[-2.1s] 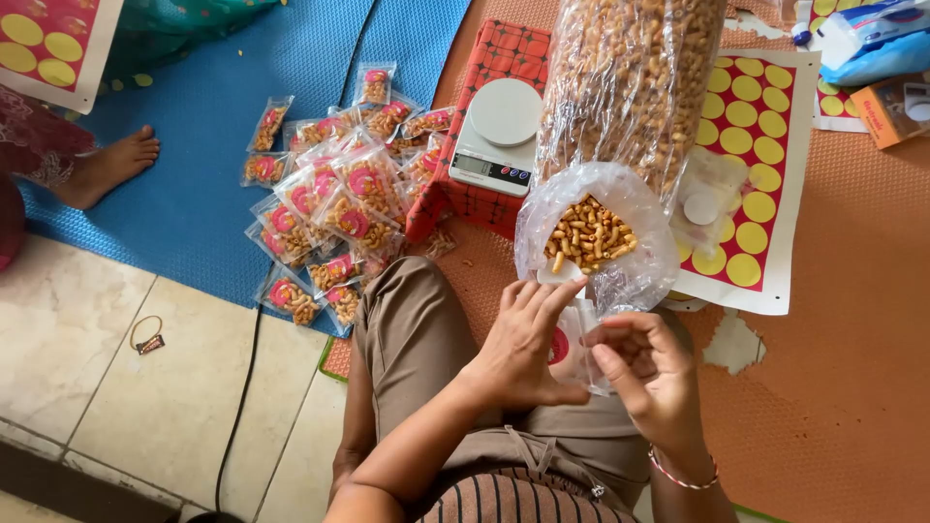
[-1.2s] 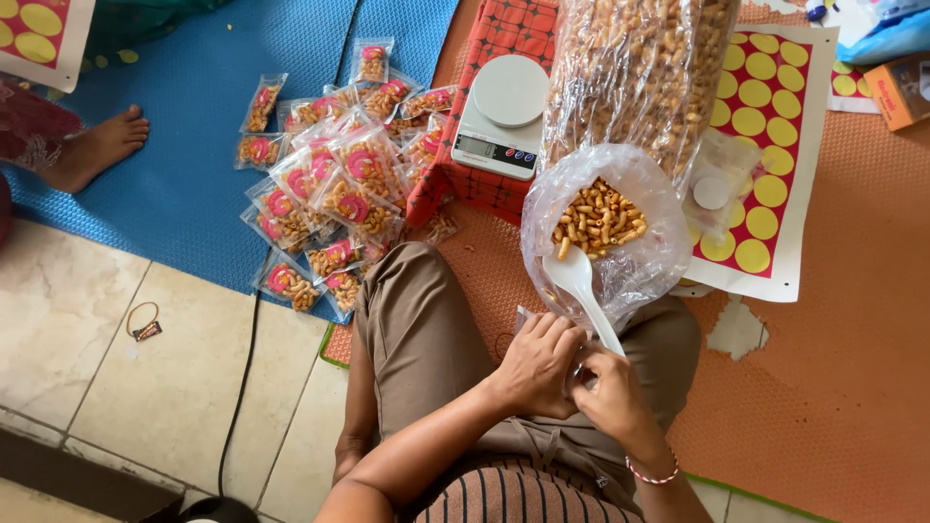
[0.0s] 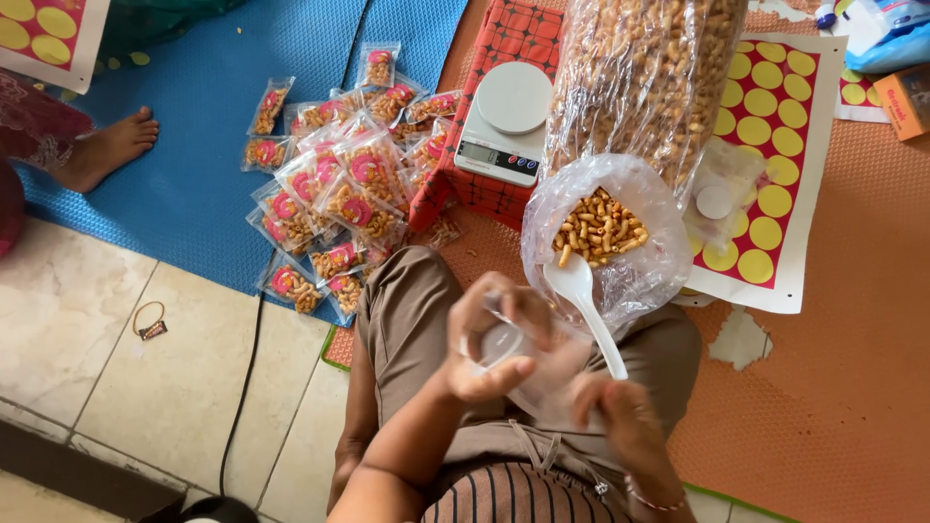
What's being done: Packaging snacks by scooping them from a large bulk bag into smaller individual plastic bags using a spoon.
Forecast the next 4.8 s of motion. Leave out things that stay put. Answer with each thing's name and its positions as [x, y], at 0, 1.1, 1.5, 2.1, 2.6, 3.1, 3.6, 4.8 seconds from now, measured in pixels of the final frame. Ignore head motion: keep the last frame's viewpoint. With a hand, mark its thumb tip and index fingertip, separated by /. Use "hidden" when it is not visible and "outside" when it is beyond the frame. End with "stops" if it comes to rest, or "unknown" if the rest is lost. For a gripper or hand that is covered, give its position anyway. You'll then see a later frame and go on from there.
white plastic spoon: [586, 307] [592, 289] [626, 310] [640, 307] [619, 317] [598, 302] [648, 316] [622, 303]
small clear plastic bag with pink label: [532, 357] [525, 331] [536, 308] [575, 279] [513, 278] [518, 285] [554, 288] [540, 267]
left hand: [530, 361]/[518, 322] [543, 368]/[531, 301] [553, 321]/[537, 275] [594, 299]/[571, 240] [532, 285]/[513, 252] [532, 304]/[520, 247] [578, 295]/[557, 250] [563, 276]/[536, 237]
right hand: [609, 385]/[581, 419] [591, 329]/[601, 301] [629, 357]/[638, 328] [666, 376]/[672, 350] [622, 360]/[631, 329] [602, 340]/[611, 315] [654, 361]/[666, 328] [635, 353]/[635, 323]

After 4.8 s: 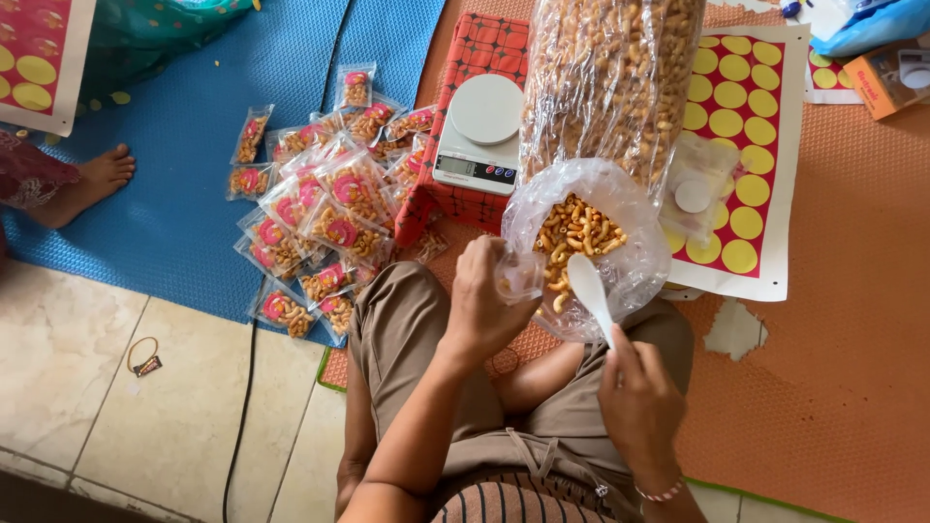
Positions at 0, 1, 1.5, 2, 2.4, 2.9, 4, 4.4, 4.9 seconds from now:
white plastic spoon: [599, 308] [576, 313] [569, 313] [607, 322] [635, 329] [576, 302] [556, 220] [564, 298] [559, 303]
small clear plastic bag with pink label: [516, 279] [507, 275] [510, 282] [520, 298] [565, 295] [511, 307] [532, 344] [498, 318] [494, 288]
left hand: [539, 286]/[509, 249] [529, 292]/[498, 248] [527, 307]/[502, 263] [541, 320]/[514, 265] [586, 309]/[565, 263] [527, 327]/[503, 281] [544, 364]/[536, 311] [525, 343]/[517, 271] [520, 312]/[489, 256]
right hand: [619, 356]/[617, 327] [591, 347]/[596, 320] [579, 347]/[584, 321] [625, 358]/[625, 329] [660, 385]/[666, 355] [593, 344]/[598, 316] [564, 247]/[562, 213] [575, 341]/[572, 306] [575, 347]/[573, 316]

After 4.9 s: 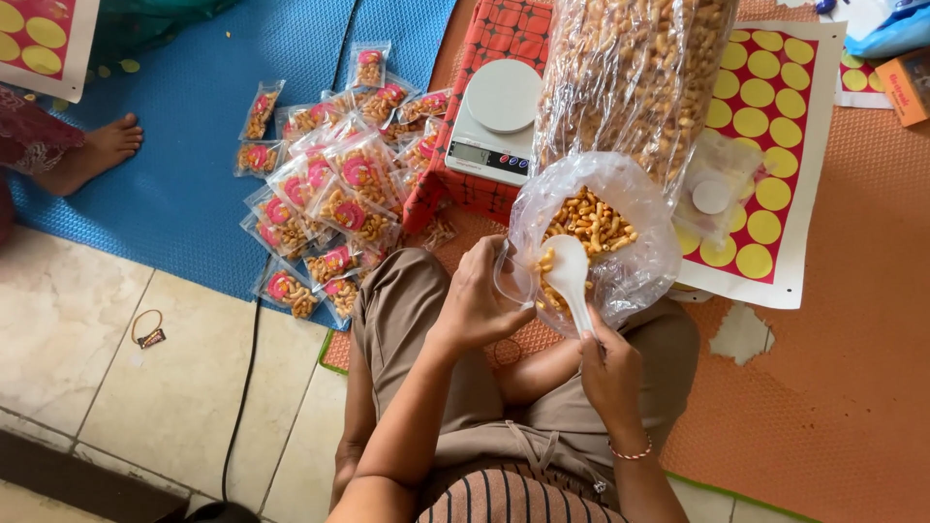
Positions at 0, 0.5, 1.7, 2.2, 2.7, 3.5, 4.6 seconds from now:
white plastic spoon: [575, 295] [586, 307] [585, 296] [609, 309] [657, 322] [589, 303] [594, 312]
small clear plastic bag with pink label: [511, 276] [515, 279] [497, 274] [527, 281] [566, 284] [515, 268] [523, 271]
left hand: [537, 302]/[508, 243] [534, 304]/[508, 245] [515, 292]/[487, 244] [546, 299]/[521, 247] [580, 291]/[563, 251] [545, 281]/[518, 236] [544, 295]/[515, 230]
right hand: [589, 341]/[588, 309] [600, 349]/[598, 321] [600, 339]/[598, 305] [621, 346]/[627, 318] [678, 375]/[689, 341] [603, 337]/[605, 312] [606, 344]/[614, 321]

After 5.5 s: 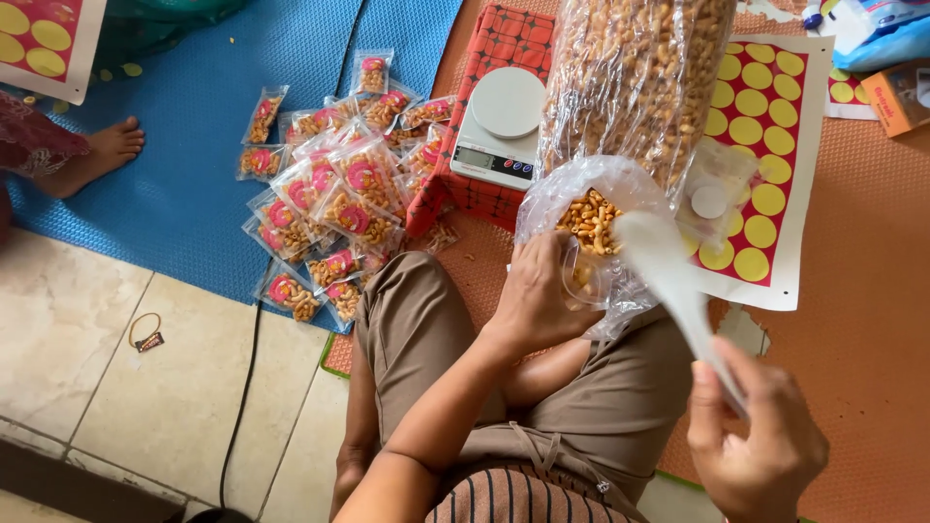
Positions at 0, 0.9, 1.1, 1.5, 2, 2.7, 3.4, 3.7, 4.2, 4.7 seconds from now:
white plastic spoon: [684, 305] [582, 261] [641, 287] [574, 302] [583, 312] [629, 324] [577, 311] [574, 313] [635, 332] [637, 327]
small clear plastic bag with pink label: [580, 276] [572, 322] [530, 307] [491, 287] [500, 286] [555, 292] [499, 273] [506, 277] [550, 294] [557, 293]
left hand: [602, 307]/[573, 241] [604, 344]/[567, 261] [554, 308]/[526, 270] [522, 296]/[490, 249] [526, 302]/[497, 241] [565, 311]/[545, 256] [523, 285]/[492, 232] [531, 292]/[498, 235] [564, 315]/[541, 254] [571, 316]/[548, 251]
right hand: [702, 362]/[720, 339] [575, 315]/[574, 304] [642, 332]/[636, 328] [586, 342]/[588, 312] [592, 345]/[602, 320] [655, 383]/[662, 358] [590, 344]/[597, 320] [587, 348]/[593, 322] [649, 382]/[662, 353] [657, 385]/[667, 364]

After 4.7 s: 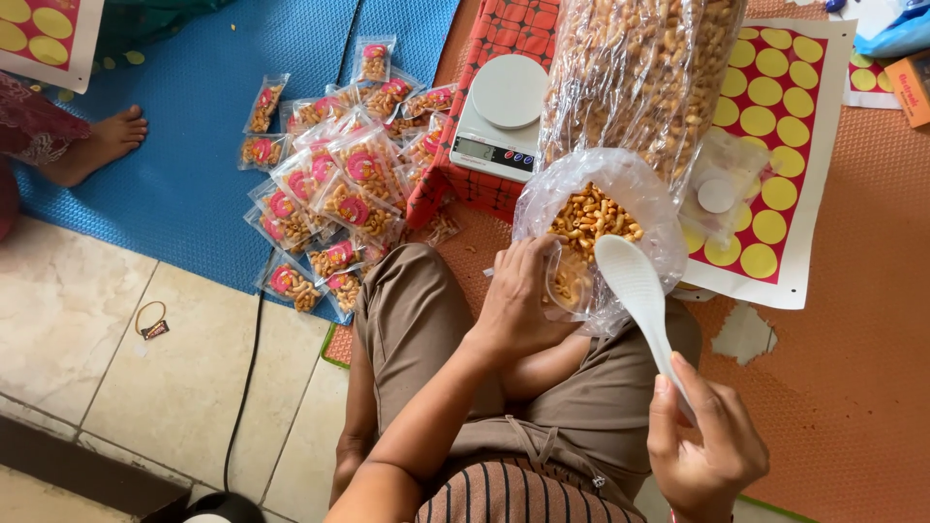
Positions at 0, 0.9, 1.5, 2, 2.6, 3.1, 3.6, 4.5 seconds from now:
white plastic spoon: [650, 320] [586, 305] [660, 323] [612, 303] [582, 299] [582, 292] [571, 284] [643, 328]
small clear plastic bag with pink label: [567, 282] [517, 269] [564, 282] [538, 271] [513, 268] [510, 264] [499, 271] [566, 286]
left hand: [580, 306]/[558, 238] [546, 277]/[512, 230] [579, 307]/[558, 243] [558, 285]/[533, 234] [537, 288]/[508, 231] [533, 283]/[505, 226] [519, 290]/[497, 232] [576, 308]/[554, 248]
right hand: [668, 379]/[680, 358] [595, 337]/[602, 313] [678, 381]/[695, 353] [625, 340]/[631, 321] [594, 333]/[599, 309] [588, 323]/[595, 301] [574, 312]/[581, 290] [654, 380]/[670, 356]

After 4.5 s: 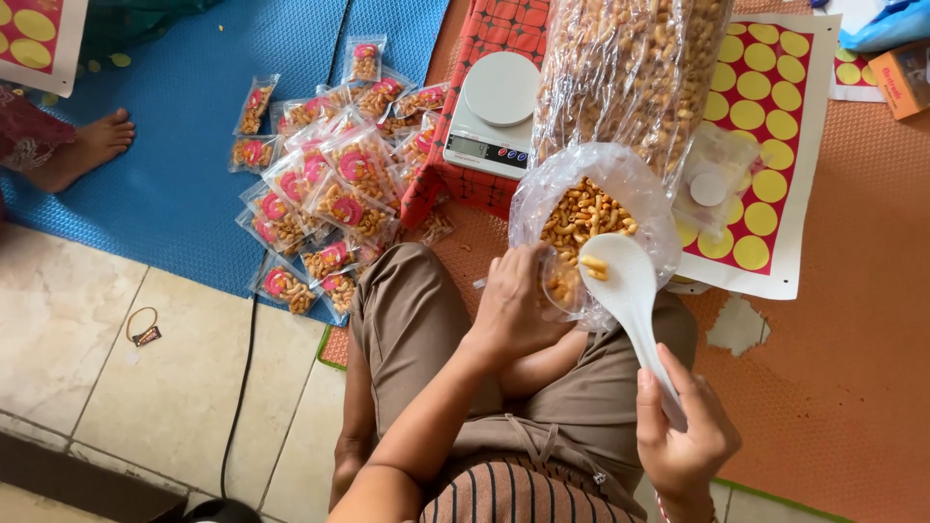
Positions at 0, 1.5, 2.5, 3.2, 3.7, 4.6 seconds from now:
white plastic spoon: [638, 323] [582, 304] [647, 305] [575, 273] stops
small clear plastic bag with pink label: [561, 283] [502, 275] [561, 278] [569, 300] [575, 305] [578, 325]
left hand: [571, 304]/[549, 246] [531, 293]/[499, 228] [576, 299]/[549, 241] [576, 328]/[580, 266] [584, 334]/[578, 270] [585, 353]/[585, 282]
right hand: [650, 374]/[666, 350] [597, 341]/[600, 316] [663, 361]/[676, 337] [563, 313]/[579, 315] [596, 324]/[588, 310] [594, 335]/[582, 317]

